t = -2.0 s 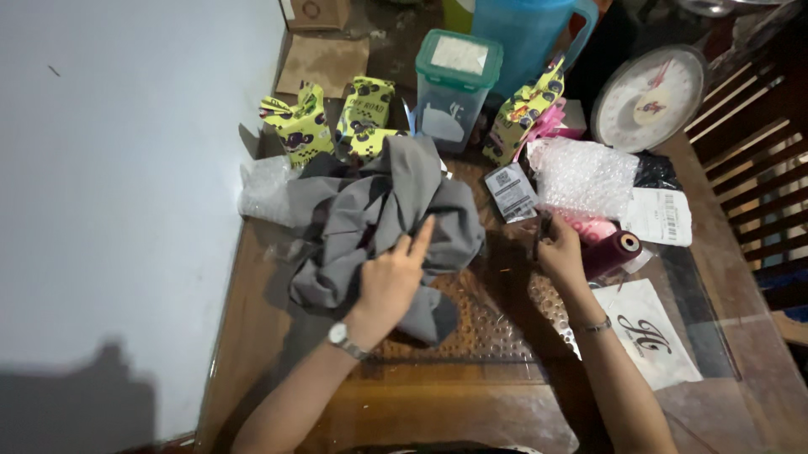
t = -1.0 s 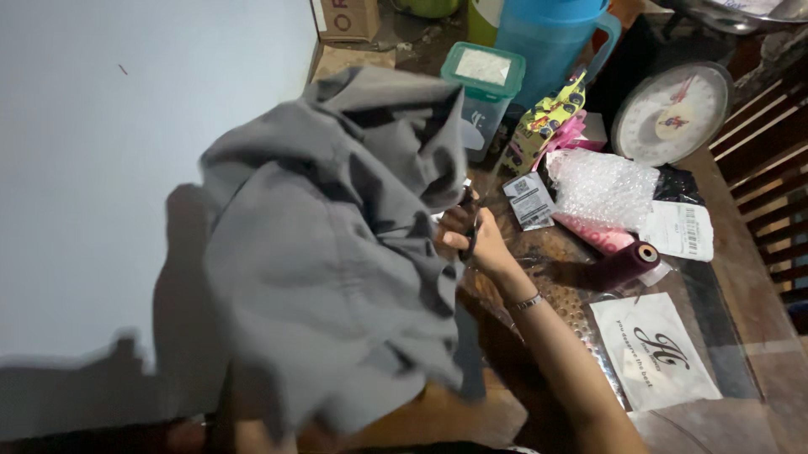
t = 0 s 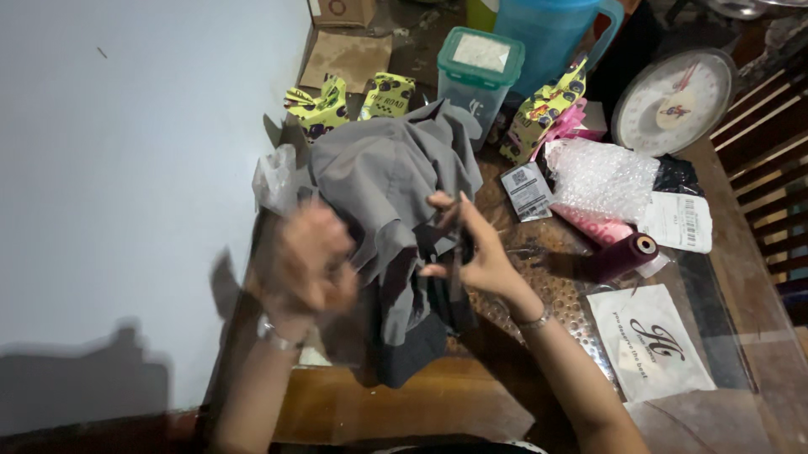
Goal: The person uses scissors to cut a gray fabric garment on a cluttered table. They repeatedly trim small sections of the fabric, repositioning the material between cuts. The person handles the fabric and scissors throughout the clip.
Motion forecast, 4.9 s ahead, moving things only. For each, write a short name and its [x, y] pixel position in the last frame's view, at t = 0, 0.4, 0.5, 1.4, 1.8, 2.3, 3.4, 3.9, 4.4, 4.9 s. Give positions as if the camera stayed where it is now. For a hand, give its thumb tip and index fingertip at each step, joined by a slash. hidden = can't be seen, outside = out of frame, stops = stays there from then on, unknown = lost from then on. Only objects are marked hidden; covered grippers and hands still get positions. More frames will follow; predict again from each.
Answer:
gray fabric garment: [394, 227] [389, 229] [388, 228] [391, 218] [394, 212] [397, 220] [398, 212] [398, 209] [389, 216] [386, 208]
dark metal scissors: [457, 240] [427, 241] [426, 241] [500, 230] [555, 202] [521, 205] [562, 211] [536, 226] [536, 237] [548, 239]
left hand: [358, 265]/[353, 235] [392, 361]/[425, 301] [387, 357]/[419, 301] [430, 227]/[424, 240] [459, 268]/[466, 239] [419, 245]/[427, 208] [446, 240]/[467, 226] [438, 226]/[441, 216] [402, 213]/[395, 207] [447, 228]/[446, 213]
right hand: [426, 276]/[438, 217] [427, 258]/[424, 224] [426, 258]/[424, 227] [467, 254]/[486, 226] [509, 232]/[518, 211] [493, 228]/[507, 216] [519, 248]/[529, 214] [485, 263]/[496, 226] [480, 254]/[502, 232] [489, 249]/[522, 236]

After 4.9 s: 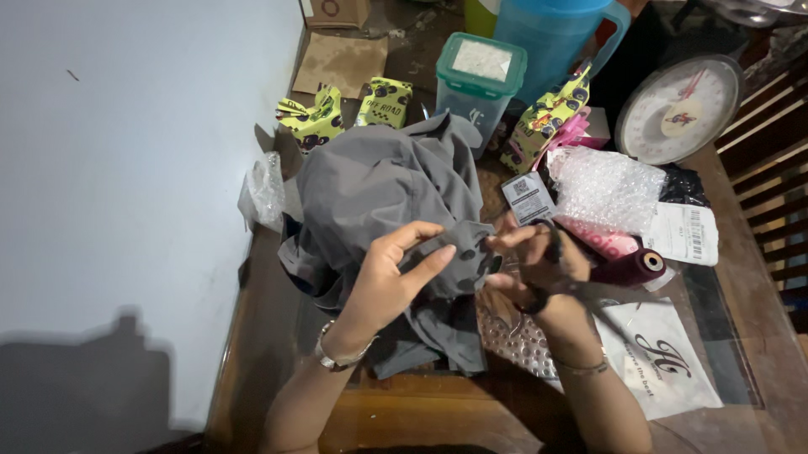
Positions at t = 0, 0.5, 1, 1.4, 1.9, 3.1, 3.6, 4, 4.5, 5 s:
dark metal scissors: [555, 267] [548, 270] [537, 242] [508, 267] [488, 283] [499, 296] [498, 294] [499, 291] [495, 291] [499, 311]
left hand: [449, 255]/[449, 239] [468, 262]/[474, 232] [476, 276]/[475, 262] [464, 254]/[468, 244] [472, 266]/[473, 252] [479, 294]/[485, 273] [490, 296]/[487, 282] [491, 297]/[488, 282] [484, 292]/[483, 282] [462, 265]/[464, 262]
right hand: [494, 277]/[528, 263] [481, 265]/[515, 253] [482, 273]/[503, 244] [486, 288]/[493, 261] [458, 321]/[508, 285] [505, 352]/[487, 292] [505, 349]/[492, 293] [504, 344]/[479, 319] [490, 340]/[485, 335] [508, 366]/[483, 333]

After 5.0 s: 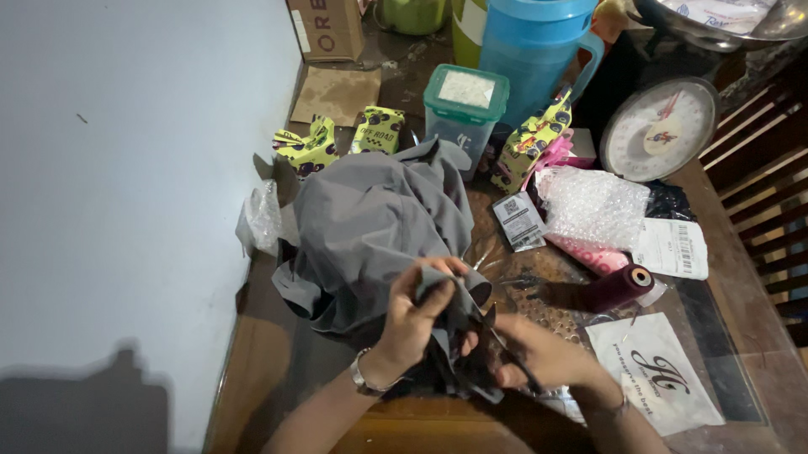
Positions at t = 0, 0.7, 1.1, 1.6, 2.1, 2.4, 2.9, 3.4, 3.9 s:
dark metal scissors: [490, 328] [526, 282] [541, 250] [530, 259] [497, 282] [480, 292] [472, 301] [459, 310] [511, 277]
left hand: [449, 285]/[452, 282] [471, 283]/[475, 274] [468, 278]/[476, 275] [467, 277]/[472, 271] [430, 252]/[439, 220] [342, 257]/[367, 223] [391, 300]/[368, 230] [429, 304]/[440, 264] [412, 279]/[399, 273]
right hand: [499, 383]/[476, 350] [488, 289]/[492, 274] [510, 264]/[515, 263] [522, 271]/[525, 263] [467, 313]/[466, 274] [444, 313]/[448, 281] [435, 329]/[450, 297] [431, 333]/[452, 301] [472, 306]/[481, 287]

